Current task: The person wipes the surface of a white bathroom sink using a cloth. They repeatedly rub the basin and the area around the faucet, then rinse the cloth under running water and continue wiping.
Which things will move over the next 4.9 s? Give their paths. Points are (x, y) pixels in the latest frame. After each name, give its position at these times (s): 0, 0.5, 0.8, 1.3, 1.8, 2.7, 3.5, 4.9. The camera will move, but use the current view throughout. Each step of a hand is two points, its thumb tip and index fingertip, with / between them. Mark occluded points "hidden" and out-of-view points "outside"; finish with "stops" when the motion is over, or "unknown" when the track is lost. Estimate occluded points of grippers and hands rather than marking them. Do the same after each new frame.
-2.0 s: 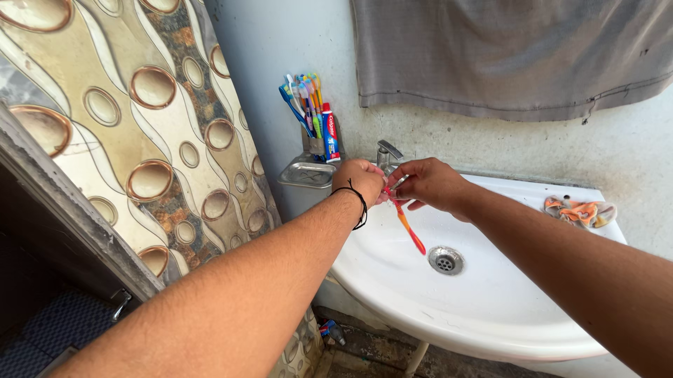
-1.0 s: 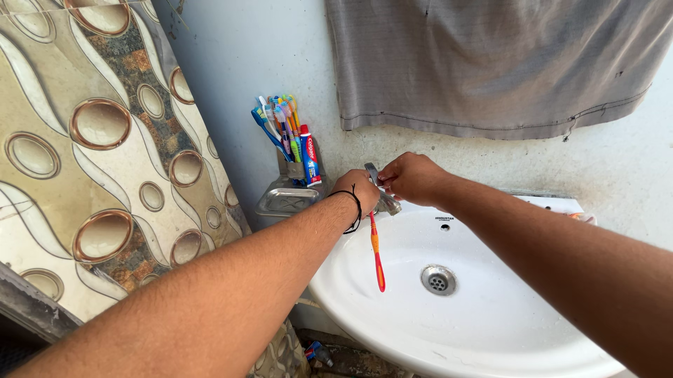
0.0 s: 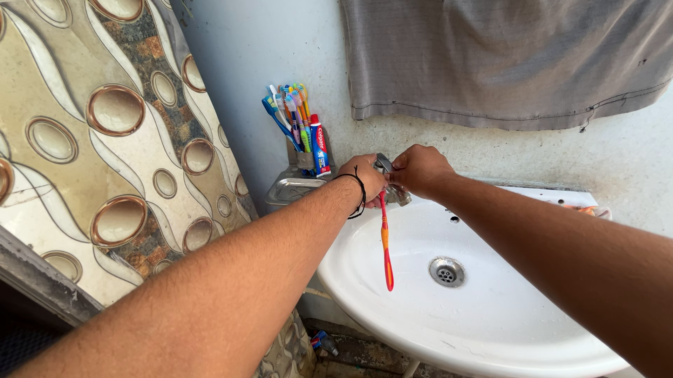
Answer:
red and orange toothbrush: (385, 238) (389, 237) (403, 229) (431, 236) (372, 215) (291, 128) (290, 117) (296, 136)
left hand: (385, 184)/(372, 156) (384, 184)/(369, 167) (391, 174)/(382, 176) (368, 155)/(353, 174) (334, 172)/(331, 172) (276, 127)/(278, 128) (278, 125)/(257, 85) (291, 122)/(280, 85)
right hand: (385, 179)/(393, 185) (390, 177)/(393, 181) (393, 206)/(391, 200) (407, 214)/(408, 212) (366, 189)/(364, 186) (288, 96)/(286, 84) (285, 92)/(272, 60) (280, 103)/(278, 85)

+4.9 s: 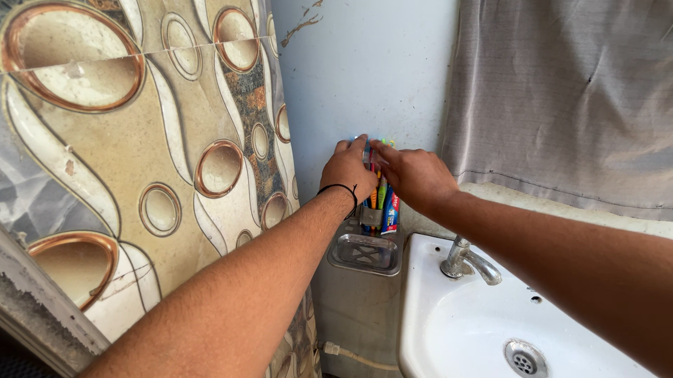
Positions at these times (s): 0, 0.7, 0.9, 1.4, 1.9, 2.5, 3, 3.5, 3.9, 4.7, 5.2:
orange and white cloth: hidden hidden hidden outside outside outside (640, 305) (655, 320) (608, 307) (641, 306) (634, 291)
left hand: (371, 177)/(362, 136) (361, 177)/(354, 144) (362, 175)/(355, 160) (465, 195)/(437, 163) (657, 291)/(603, 238) (610, 292)/(629, 270) (570, 282)/(603, 285) (571, 278)/(608, 285) (570, 277)/(611, 281) (569, 278)/(608, 275) (567, 277)/(608, 262)
right hand: (373, 161)/(369, 140) (393, 180)/(381, 141) (415, 191)/(402, 156) (488, 240)/(479, 193) outside/(669, 282) outside (660, 325)/(647, 313) outside/(662, 330) (632, 331)/(616, 316) (663, 323)/(655, 314) (642, 308)/(636, 300)

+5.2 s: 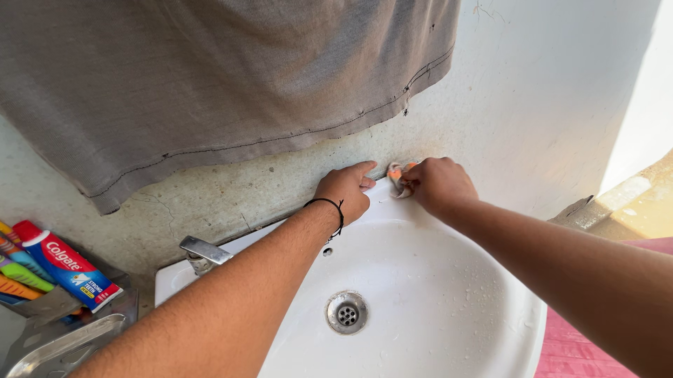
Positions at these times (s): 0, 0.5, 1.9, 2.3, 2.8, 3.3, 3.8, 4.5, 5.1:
orange and white cloth: (400, 177) (393, 195) (443, 200) (484, 228) (465, 207) (457, 201) (468, 210) (489, 229) (526, 285)
left hand: (352, 202)/(372, 164) (357, 201)/(378, 169) (439, 207)/(429, 199) (482, 230)/(474, 230) (459, 214)/(454, 206) (455, 210)/(441, 197) (465, 215)/(454, 207) (490, 240)/(485, 233) (539, 293)/(537, 281)
right hand: (410, 189)/(404, 184) (412, 202)/(398, 200) (463, 195)/(449, 182) (473, 206)/(449, 186) (473, 199)/(453, 188) (477, 201)/(457, 196) (477, 201)/(461, 201) (488, 207)/(471, 204) (513, 216)/(495, 208)

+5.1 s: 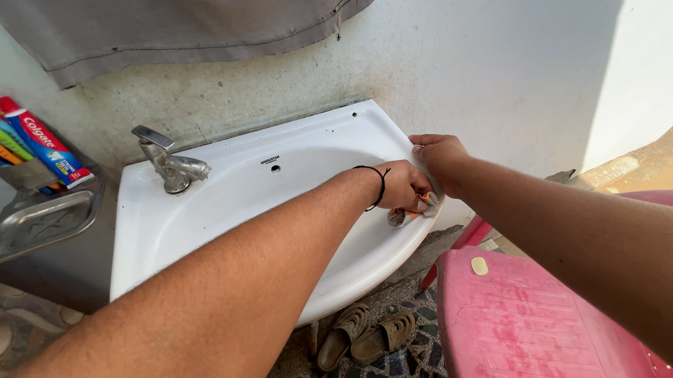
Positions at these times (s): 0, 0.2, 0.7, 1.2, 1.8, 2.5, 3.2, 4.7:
orange and white cloth: (419, 207) (392, 218) (234, 226) (225, 213) (239, 217) (243, 211) (252, 237) (261, 216)
chrome faucet lever: (154, 136) (154, 136) (154, 136) (138, 145) (144, 140) stops
left hand: (425, 211)/(430, 205) (392, 225)/(396, 219) (236, 217)/(234, 222) (216, 202)/(221, 200) (229, 209)/(236, 196) (242, 211)/(243, 196) (233, 225)/(246, 207) (233, 213)/(234, 207)
right hand: (417, 148)/(406, 143) (405, 165)/(394, 148) (235, 178)/(236, 170) (132, 155)/(159, 178) (232, 193)/(229, 203) (245, 190)/(251, 205) (268, 202)/(267, 195) (266, 180)/(261, 187)

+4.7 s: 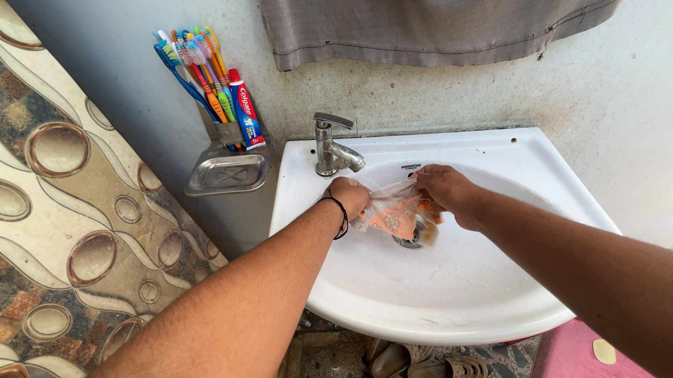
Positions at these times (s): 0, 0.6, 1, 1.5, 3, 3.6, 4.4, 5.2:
orange and white cloth: (397, 213) (394, 218) (386, 223) (384, 209) (394, 209) (376, 184) (382, 183) (384, 192)
left hand: (370, 201)/(371, 196) (381, 189)/(398, 187) (382, 203)/(392, 182) (367, 212)/(365, 211) (403, 205)/(396, 196) (366, 183)/(369, 183) (376, 167)/(375, 166) (377, 184)/(380, 178)
right hand: (417, 181)/(409, 186) (401, 199)/(394, 202) (392, 201)/(386, 196) (407, 173)/(399, 180) (390, 179)/(392, 205) (378, 156)/(371, 145) (335, 133)/(353, 151) (390, 178)/(377, 165)

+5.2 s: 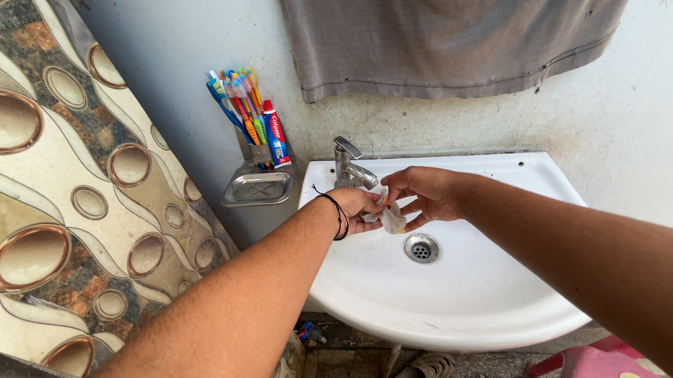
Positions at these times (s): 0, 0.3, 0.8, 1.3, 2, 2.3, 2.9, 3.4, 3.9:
orange and white cloth: (388, 212) (427, 222) (486, 232) (486, 225) (484, 205) (527, 204) (523, 178) (477, 174) (453, 166)
left hand: (383, 205)/(386, 200) (432, 210)/(430, 202) (474, 221)/(469, 214) (481, 215)/(459, 202) (488, 200)/(460, 197) (479, 182)/(472, 166) (458, 184)/(449, 170) (442, 182)/(436, 161) (430, 179)/(419, 162)
right hand: (391, 199)/(381, 188) (413, 174)/(405, 209) (466, 187)/(488, 223) (482, 183)/(481, 209) (486, 183)/(482, 204) (510, 173)/(506, 189) (522, 184)/(528, 172) (480, 175)/(481, 168) (462, 168)/(460, 161)

